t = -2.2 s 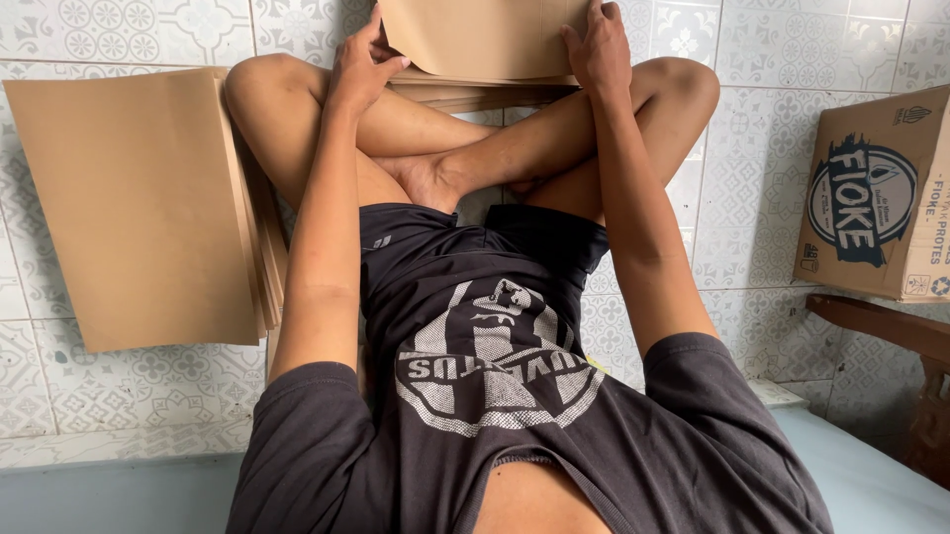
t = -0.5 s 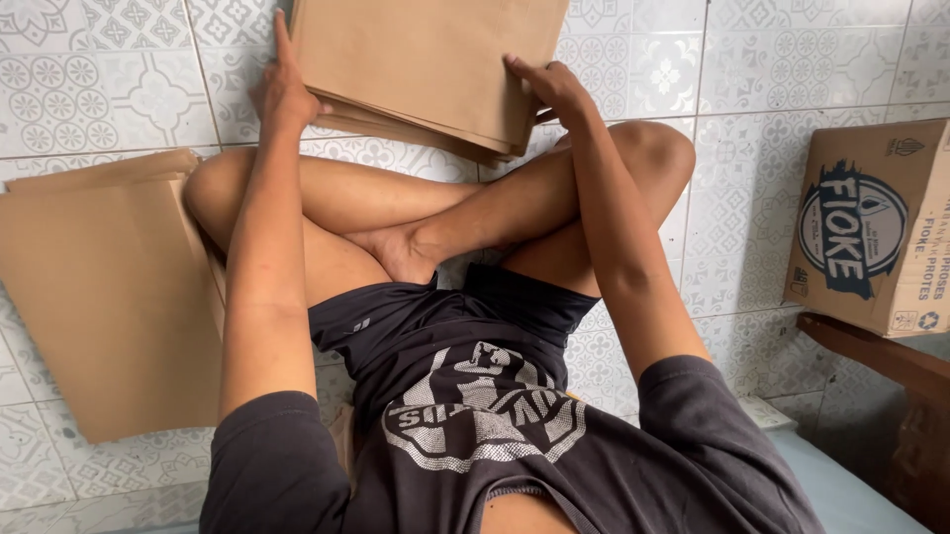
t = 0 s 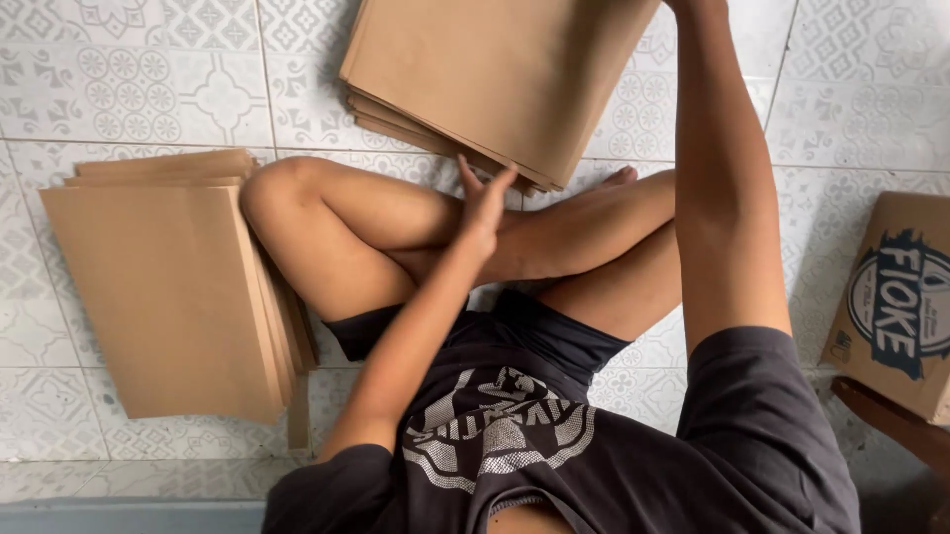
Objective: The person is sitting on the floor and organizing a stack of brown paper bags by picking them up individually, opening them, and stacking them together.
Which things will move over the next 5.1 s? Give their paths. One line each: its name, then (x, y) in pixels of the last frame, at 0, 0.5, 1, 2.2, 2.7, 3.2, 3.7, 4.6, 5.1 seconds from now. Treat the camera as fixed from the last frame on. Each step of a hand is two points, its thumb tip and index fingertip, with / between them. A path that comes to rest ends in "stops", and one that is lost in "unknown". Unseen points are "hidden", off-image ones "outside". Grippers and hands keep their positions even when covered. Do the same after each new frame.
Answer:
brown paper bag: (490, 71) (503, 74) (510, 80) (467, 100) (447, 90) (463, 98) (464, 98) (467, 106) (463, 99)
stack of brown paper bags: (482, 96) (491, 99) (510, 104) (473, 146) stops
left hand: (508, 172)/(458, 160) (529, 175)/(479, 176) (415, 134)/(384, 85) (378, 152)/(364, 132) (366, 135)/(359, 119) (368, 121)/(354, 110) (364, 112)/(355, 96) (360, 121)/(359, 102) (359, 147)/(329, 90)

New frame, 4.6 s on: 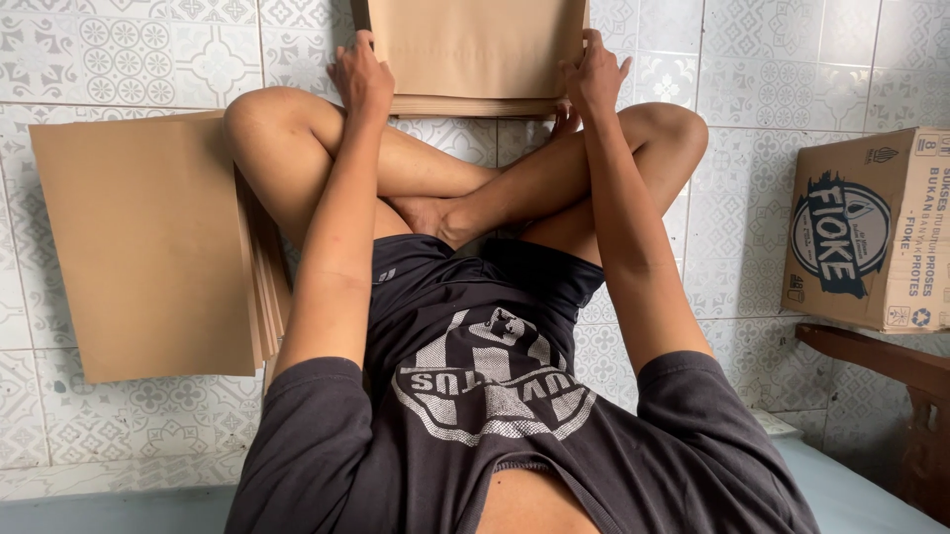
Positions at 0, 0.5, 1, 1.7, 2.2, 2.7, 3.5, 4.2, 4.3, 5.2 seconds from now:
brown paper bag: (475, 44) (473, 33) (476, 57) (491, 60) (495, 83) (492, 81) (496, 95) (514, 81) (500, 92) (478, 60)
left hand: (374, 62)/(375, 41) (371, 89)/(344, 34) (375, 96)/(360, 43) (382, 81)/(340, 11) (401, 97)/(382, 33) (399, 84)/(392, 51) (386, 66)/(383, 69) (339, 35)/(396, 47) (370, 61)/(394, 73) (500, 87)/(495, 73)
right hand: (567, 65)/(583, 34) (572, 89)/(588, 56) (558, 111)/(554, 68) (594, 83)/(608, 35) (586, 103)/(589, 58) (588, 94)/(598, 57) (619, 63)/(613, 45) (638, 60)/(626, 48) (613, 72)/(610, 53) (494, 31)/(483, 16)

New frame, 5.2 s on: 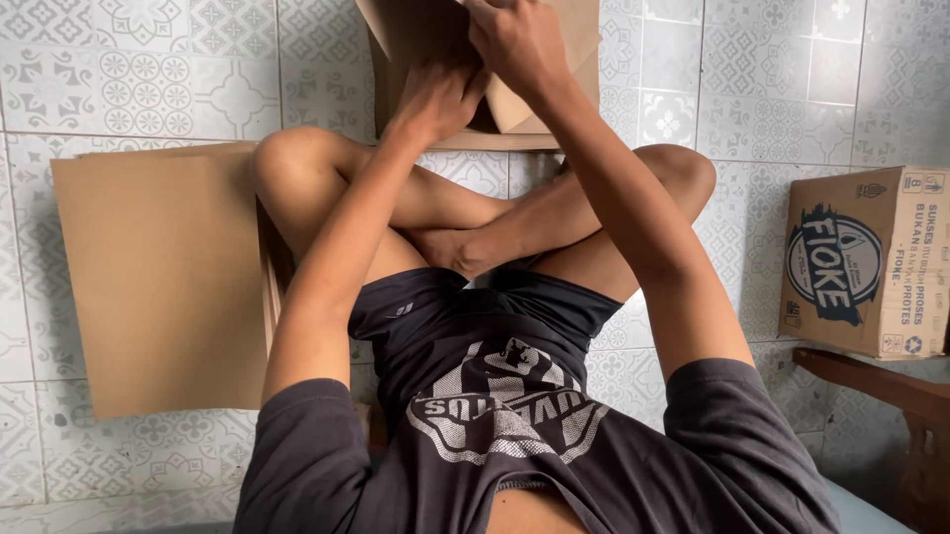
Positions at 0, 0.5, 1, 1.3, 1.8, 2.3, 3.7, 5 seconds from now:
brown paper bag: (468, 44) (444, 54) (420, 57) (436, 46) (434, 47) (492, 77) (452, 88) (487, 55)
left hand: (489, 71)/(484, 61) (475, 97)/(449, 108) (471, 87)/(458, 66) (474, 92)/(459, 71) (448, 49)/(476, 50) (414, 42)/(421, 30) (374, 57)/(378, 56) (377, 78)/(379, 42)
right hand: (482, 15)/outside (510, 6)/(505, 0) (468, 38)/(463, 16) (493, 1)/outside (468, 58)/(465, 32) (564, 47)/(581, 25) (548, 103)/(549, 76) (604, 65)/(597, 35)

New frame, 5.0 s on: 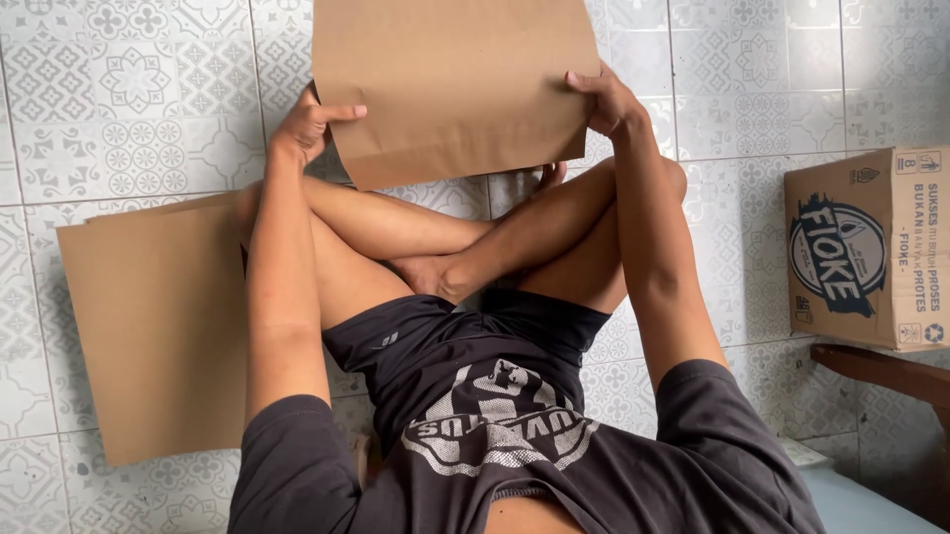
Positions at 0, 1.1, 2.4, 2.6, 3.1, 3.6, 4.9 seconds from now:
brown paper bag: (457, 82) (453, 91) (448, 73) (462, 65) (448, 65) (453, 76) (459, 94)
left hand: (357, 112)/(358, 80) (363, 144)/(364, 83) (373, 110)/(371, 105) (374, 111)/(375, 107) (371, 105)/(368, 104) (376, 109)/(371, 110) (379, 114)/(377, 120)
right hand: (568, 80)/(561, 54) (544, 114)/(544, 75) (486, 123)/(489, 90) (412, 140)/(398, 93) (441, 111)/(445, 87) (466, 116)/(463, 102) (512, 118)/(510, 93)

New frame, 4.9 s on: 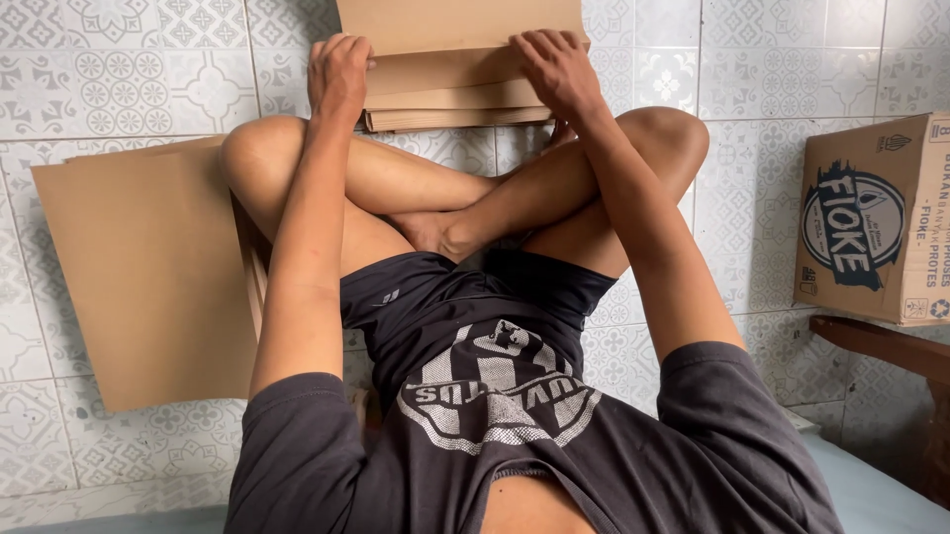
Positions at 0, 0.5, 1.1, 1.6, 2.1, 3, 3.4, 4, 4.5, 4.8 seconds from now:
brown paper bag: (457, 33) (458, 34) (456, 16) outside (458, 23) (468, 14) outside outside outside outside
left hand: (368, 54)/(366, 60) (390, 61)/(389, 56) (389, 60)/(404, 44) (384, 46)/(396, 35) (402, 61)/(417, 44) (447, 101)/(446, 65) (482, 101)/(477, 57) (417, 90)/(402, 51) (418, 97)/(409, 70) (425, 85)/(408, 38)
right hand: (516, 64)/(515, 34) (506, 60)/(518, 45) (503, 50)/(518, 40) (531, 43)/(533, 36) (504, 58)/(490, 32) (506, 105)/(481, 62) (491, 110)/(486, 51) (488, 123)/(487, 51) (395, 45)/outside (418, 44)/outside

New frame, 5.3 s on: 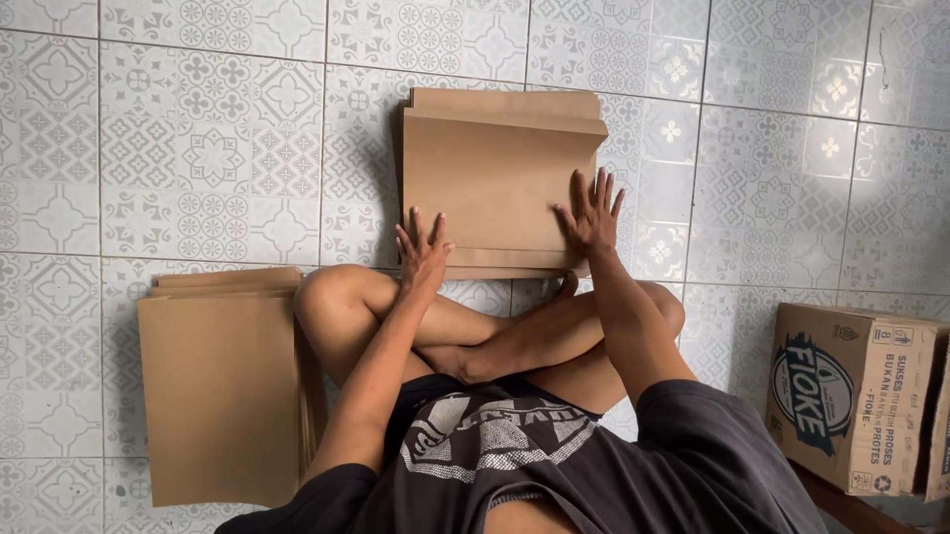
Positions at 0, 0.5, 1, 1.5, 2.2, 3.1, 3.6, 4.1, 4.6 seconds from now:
brown paper bag: (497, 181) (501, 179) (498, 191) (498, 204) (495, 241) (492, 191) (495, 197) (499, 205) (499, 209)
left hand: (455, 250)/(444, 217) (416, 242)/(421, 215) (404, 235)/(381, 207) (410, 232)/(401, 212) (379, 190)/(399, 182) (469, 268)/(493, 209) (466, 254)/(486, 215) (468, 259)/(469, 217) (462, 252)/(468, 228)
right hand: (554, 210)/(578, 174) (569, 245)/(582, 219) (579, 244)/(592, 235) (578, 235)/(588, 229) (599, 209)/(587, 191) (578, 174)/(576, 157) (524, 259)/(514, 217) (512, 260)/(523, 215) (511, 256)/(520, 224)

